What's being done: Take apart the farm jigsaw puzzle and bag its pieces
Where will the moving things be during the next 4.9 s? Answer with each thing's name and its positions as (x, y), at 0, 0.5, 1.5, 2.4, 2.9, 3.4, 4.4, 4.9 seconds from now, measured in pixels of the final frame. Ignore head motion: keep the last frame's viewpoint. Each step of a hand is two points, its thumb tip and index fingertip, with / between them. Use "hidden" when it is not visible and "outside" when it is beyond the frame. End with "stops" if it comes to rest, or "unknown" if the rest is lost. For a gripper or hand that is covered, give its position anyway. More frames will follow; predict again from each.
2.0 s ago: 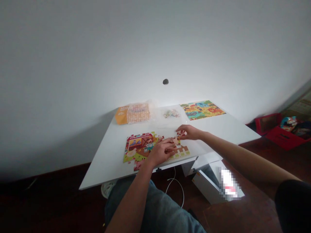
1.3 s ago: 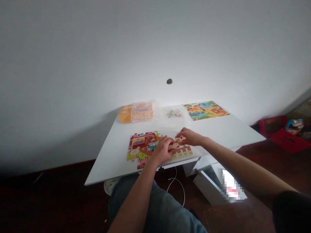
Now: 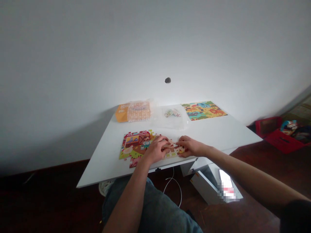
farm jigsaw puzzle: (147, 146) (147, 146) (147, 146) (137, 148) (140, 150) (146, 153) (151, 152) (151, 152)
handful of farm puzzle pieces: hidden (167, 141) (154, 133) (151, 136) (128, 134) (125, 131) (127, 132) (127, 129)
left hand: (169, 150)/(171, 146) (169, 146)/(168, 139) (156, 135)/(154, 136) (153, 134)/(153, 134) (128, 132)/(126, 132) (128, 131)/(124, 128) (132, 131)/(131, 126) (132, 128)/(125, 123)
right hand: (180, 157)/(175, 147) (173, 144)/(175, 142) (165, 140)/(169, 139) (167, 146)/(168, 142) (139, 136)/(138, 130) (135, 143)/(141, 135) (143, 132)/(140, 128) (135, 137)/(137, 133)

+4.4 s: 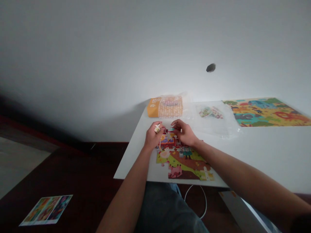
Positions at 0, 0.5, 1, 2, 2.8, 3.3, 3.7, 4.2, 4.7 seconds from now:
farm jigsaw puzzle: (183, 157) (183, 157) (183, 157) (185, 159) (180, 158) (177, 152) stops
handful of farm puzzle pieces: (158, 129) (158, 126) (164, 128) (164, 128) (166, 129) (164, 127) (167, 129) (164, 127) (162, 127)
left hand: (164, 128)/(162, 123) (164, 126)/(157, 119) (167, 128)/(163, 120) (169, 129)/(163, 121) (171, 131)/(165, 121) (168, 129)/(162, 120) (173, 132)/(167, 121) (168, 129)/(162, 118) (165, 126)/(160, 117)
right hand: (175, 132)/(172, 126) (166, 137)/(169, 132) (173, 129)/(173, 129) (185, 145)/(186, 131) (178, 144)/(179, 132) (180, 137)/(180, 134) (179, 134)/(178, 129) (180, 129)/(185, 130) (181, 123)/(184, 128)

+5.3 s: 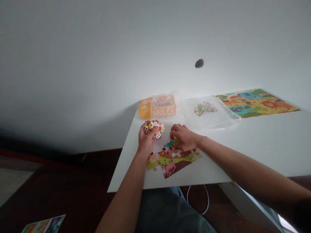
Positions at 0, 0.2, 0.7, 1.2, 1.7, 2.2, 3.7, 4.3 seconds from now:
farm jigsaw puzzle: (173, 159) (173, 159) (173, 159) (173, 159) (173, 159) (173, 159) (173, 159) (179, 157)
handful of farm puzzle pieces: (155, 129) (154, 129) (163, 132) (180, 128) (231, 142) (231, 141) hidden hidden
left hand: (158, 128)/(153, 122) (160, 128)/(154, 124) (165, 130)/(162, 124) (187, 130)/(173, 114) (205, 125)/(206, 126) (202, 125)/(205, 125) (205, 118)/(207, 120) (170, 162)/(171, 148)
right hand: (174, 149)/(172, 140) (170, 144)/(170, 139) (173, 123)/(172, 124) (178, 121)/(178, 120) (218, 130)/(215, 127) (219, 128)/(214, 120) (220, 125)/(218, 128) (193, 160)/(192, 145)

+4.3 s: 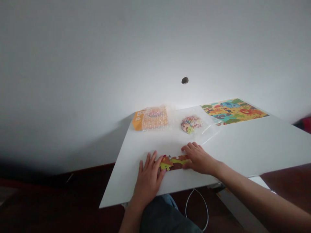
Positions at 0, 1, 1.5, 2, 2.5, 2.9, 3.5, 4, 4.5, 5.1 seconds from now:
farm jigsaw puzzle: (170, 163) (179, 158) (178, 153) (173, 150) (165, 152) (167, 151) hidden hidden hidden hidden
clear bag of puzzle pieces: (193, 126) (193, 126) (193, 126) (193, 126) (193, 126) (193, 126) (194, 123) (197, 125) (193, 114) (150, 97)
empty clear plastic bag: (157, 117) (157, 117) (157, 117) (157, 117) (157, 117) (157, 117) (157, 117) (157, 117) (156, 117) (182, 132)
left hand: (163, 170)/(164, 157) (169, 153)/(173, 148) (176, 142)/(173, 138) (166, 159)/(163, 155) (160, 155)/(163, 147) (162, 156)/(163, 146) (202, 131)/(202, 128) (190, 129)/(190, 127) (167, 130)/(166, 127) (187, 149)/(188, 150)
right hand: (184, 166)/(182, 151) (185, 170)/(182, 156) (184, 166)/(183, 153) (181, 151)/(184, 146) (165, 161)/(166, 149) (165, 162)/(169, 154) unknown

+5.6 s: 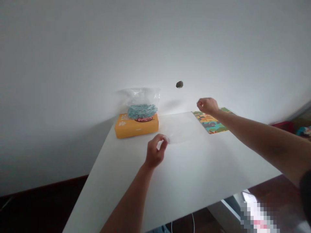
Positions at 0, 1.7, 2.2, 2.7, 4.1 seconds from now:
empty clear plastic bag: (180, 128) (189, 122) (197, 124) stops
safari animal jigsaw puzzle: (213, 121) (200, 167) (190, 170) stops
left hand: (167, 142)/(167, 144) (166, 145)/(161, 140) (159, 149)/(158, 141) (161, 141)/(160, 139) (162, 139)/(163, 139)
right hand: (197, 104)/(198, 104) (209, 121)/(212, 114) (168, 147)/(168, 139) (167, 147)/(164, 144) (167, 154)/(164, 148)

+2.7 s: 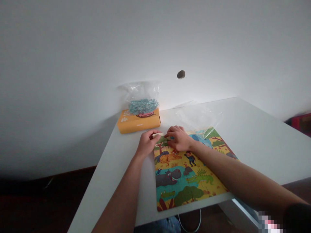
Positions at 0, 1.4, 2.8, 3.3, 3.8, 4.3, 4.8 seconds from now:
safari animal jigsaw puzzle: (192, 167) (192, 167) (195, 166) (189, 167) (181, 169) (177, 171) (157, 169)
handful of safari puzzle pieces: (158, 135) (160, 137) (157, 134) (148, 133) (157, 133) (140, 132) (145, 133)
left hand: (161, 136)/(161, 134) (161, 135)/(164, 134) (159, 131)/(159, 128) (149, 127)/(148, 124) (164, 133)/(163, 129) (140, 128)/(140, 123) (148, 130)/(148, 126)
right hand: (168, 143)/(165, 139) (166, 150)/(163, 145) (176, 145)/(176, 133) (168, 146)/(170, 132) (166, 128)/(163, 126) (185, 163)/(179, 138) (158, 149)/(166, 135)

